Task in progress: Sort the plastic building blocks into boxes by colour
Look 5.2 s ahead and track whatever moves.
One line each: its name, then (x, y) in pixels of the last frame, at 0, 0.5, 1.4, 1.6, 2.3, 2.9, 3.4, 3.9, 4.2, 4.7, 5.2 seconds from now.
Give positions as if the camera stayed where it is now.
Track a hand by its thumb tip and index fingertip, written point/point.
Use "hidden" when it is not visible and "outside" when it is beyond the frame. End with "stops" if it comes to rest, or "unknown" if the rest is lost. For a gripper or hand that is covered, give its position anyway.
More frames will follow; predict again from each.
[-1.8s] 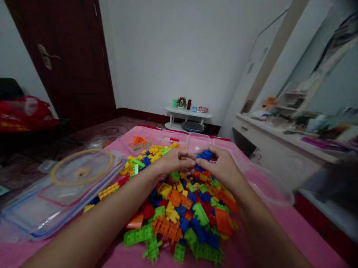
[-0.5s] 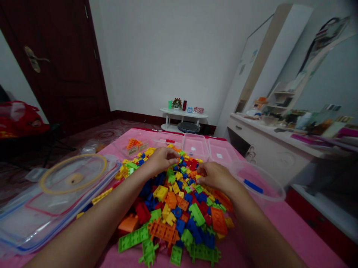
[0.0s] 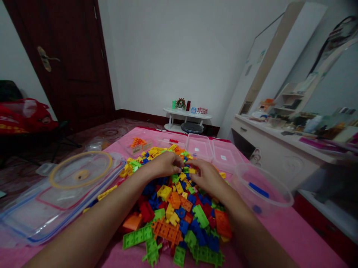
small yellow block: hidden (190, 165) (194, 146) stops
long green block: hidden hidden hidden hidden hidden hidden hidden (180, 158) (184, 158) (195, 157) (195, 156)
left hand: (178, 170)/(181, 169) (174, 172)/(179, 172) (175, 158)/(177, 157) (175, 161)/(179, 160) (185, 170)/(187, 166) (181, 173)/(186, 172) (180, 157)/(182, 156) (182, 147)/(184, 146) (184, 151)/(185, 148) (175, 157)/(176, 155) (174, 167)/(177, 168)
right hand: (193, 175)/(186, 167) (188, 169)/(189, 166) (199, 162)/(191, 158) (201, 171)/(189, 164) (197, 156)/(198, 155) (200, 164)/(202, 159) (197, 169)/(192, 169) (183, 167)/(182, 159) (188, 166)/(185, 163) (199, 165)/(197, 164) (199, 163)/(198, 164)

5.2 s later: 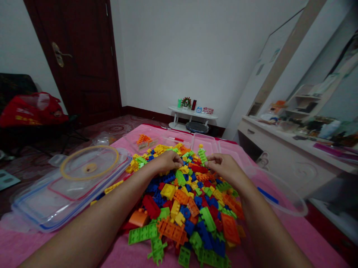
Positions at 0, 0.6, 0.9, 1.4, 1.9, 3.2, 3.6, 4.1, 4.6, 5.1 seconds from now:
long green block: (202, 156) (200, 163) (213, 153) (219, 171) (225, 175) (237, 161) stops
orange building block: hidden hidden hidden hidden hidden hidden (203, 177) (203, 177) (197, 168) (196, 159)
left hand: (180, 166)/(182, 167) (180, 166)/(181, 168) (184, 165)/(180, 170) (184, 165)/(180, 169) (184, 166)/(180, 169) (179, 155)/(180, 151) (188, 174)/(187, 168) (185, 162)/(185, 163) (187, 164)/(178, 170) (195, 154)/(195, 151)
right hand: (207, 164)/(205, 164) (206, 170)/(205, 171) (217, 161)/(218, 162) (231, 190)/(224, 183) (229, 187)/(229, 182) (203, 162)/(201, 159) (206, 179)/(204, 167) (208, 181)/(210, 176) (201, 173)/(198, 165) (191, 163)/(193, 148)

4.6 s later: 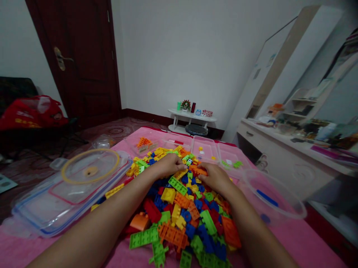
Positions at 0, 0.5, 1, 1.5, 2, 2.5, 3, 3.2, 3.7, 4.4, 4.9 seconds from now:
orange building block: (197, 170) (196, 162) hidden hidden hidden hidden hidden hidden hidden hidden hidden
narrow yellow block: hidden hidden (178, 174) (186, 182) (194, 175) (195, 169) (195, 166) (199, 164) (211, 148) (207, 152) (207, 152)
left hand: (187, 167)/(178, 173) (195, 157)/(195, 154) (152, 129)/(149, 126) (172, 165)/(175, 162) (166, 178)/(172, 173) (167, 168)/(172, 166) (194, 162)/(198, 152) (194, 159)/(198, 146) (169, 130)/(168, 129) (168, 132)/(167, 131) (184, 156)/(186, 154)
right hand: (201, 175)/(198, 168) (191, 166)/(193, 151) (192, 163)/(192, 156) (187, 185)/(179, 177) (190, 177)/(188, 171) (191, 170)/(189, 166) unknown

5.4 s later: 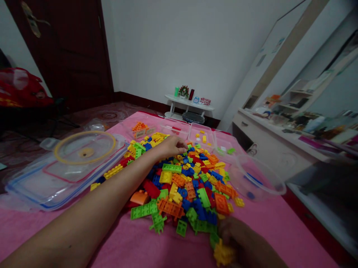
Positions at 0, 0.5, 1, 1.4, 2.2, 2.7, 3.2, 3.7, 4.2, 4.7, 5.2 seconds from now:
long yellow studded block: (193, 162) (189, 166) (182, 158) (206, 148) (195, 150) (200, 146) hidden hidden hidden hidden hidden
red building blocks: hidden hidden hidden hidden (181, 147) (181, 136) (174, 139) (175, 140) (176, 141) (175, 141) (176, 144)
left hand: (185, 151)/(187, 150) (182, 150)/(184, 150) (187, 148)/(187, 151) (184, 154)/(184, 148) (187, 152)/(189, 144) (185, 141)/(184, 136) (175, 130)/(180, 131) (183, 142)/(182, 134) (184, 144)/(183, 136) (184, 144)/(183, 136) (183, 136)/(183, 135)

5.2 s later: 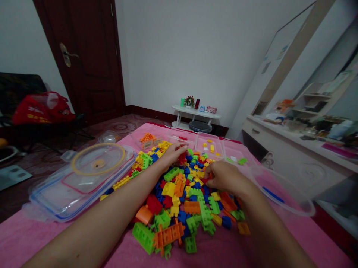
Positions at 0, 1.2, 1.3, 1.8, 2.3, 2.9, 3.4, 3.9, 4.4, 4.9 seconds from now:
red building blocks: (182, 154) (184, 131) (184, 138) stops
green building block: hidden hidden hidden hidden hidden (182, 157) (194, 144) (200, 152) (211, 147) (235, 149)
small green block: hidden hidden hidden hidden hidden hidden hidden (185, 143) (184, 147) (184, 150)
left hand: (189, 146)/(189, 145) (191, 120)/(186, 123) (195, 124)/(188, 123) (189, 160)/(195, 158) (178, 165)/(180, 163) (178, 164)/(184, 161) (198, 147)/(195, 145) (201, 145)/(197, 142) (199, 140)/(198, 142) (185, 138)/(189, 141)
right hand: (210, 179)/(206, 178) (206, 163)/(205, 163) (208, 162)/(207, 162) (204, 163)/(201, 158) (199, 167)/(192, 160) (198, 168)/(197, 165) (201, 170)/(200, 169) (204, 149)/(199, 147) (209, 148)/(210, 148) unknown

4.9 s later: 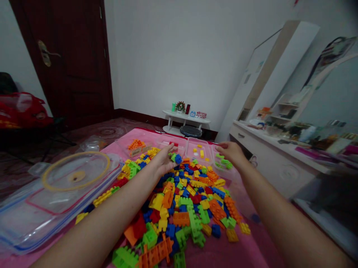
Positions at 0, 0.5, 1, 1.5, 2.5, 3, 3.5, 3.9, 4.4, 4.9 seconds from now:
small blue block: (178, 159) (186, 162) (191, 170) (246, 185) (243, 198) stops
small green block: (173, 158) (182, 158) (189, 161) (189, 158) hidden hidden hidden hidden hidden hidden
bunch of blue blocks: hidden hidden hidden hidden hidden hidden (175, 160) (180, 155) (200, 159) (187, 161)
left hand: (175, 145)/(178, 148) (185, 148)/(187, 151) (187, 166)/(196, 158) (191, 165)/(192, 151) (162, 185)/(172, 173) (164, 182)/(173, 175) (176, 165)/(180, 160) (184, 159)/(185, 153) (189, 165)/(188, 159) (189, 154)/(187, 148)

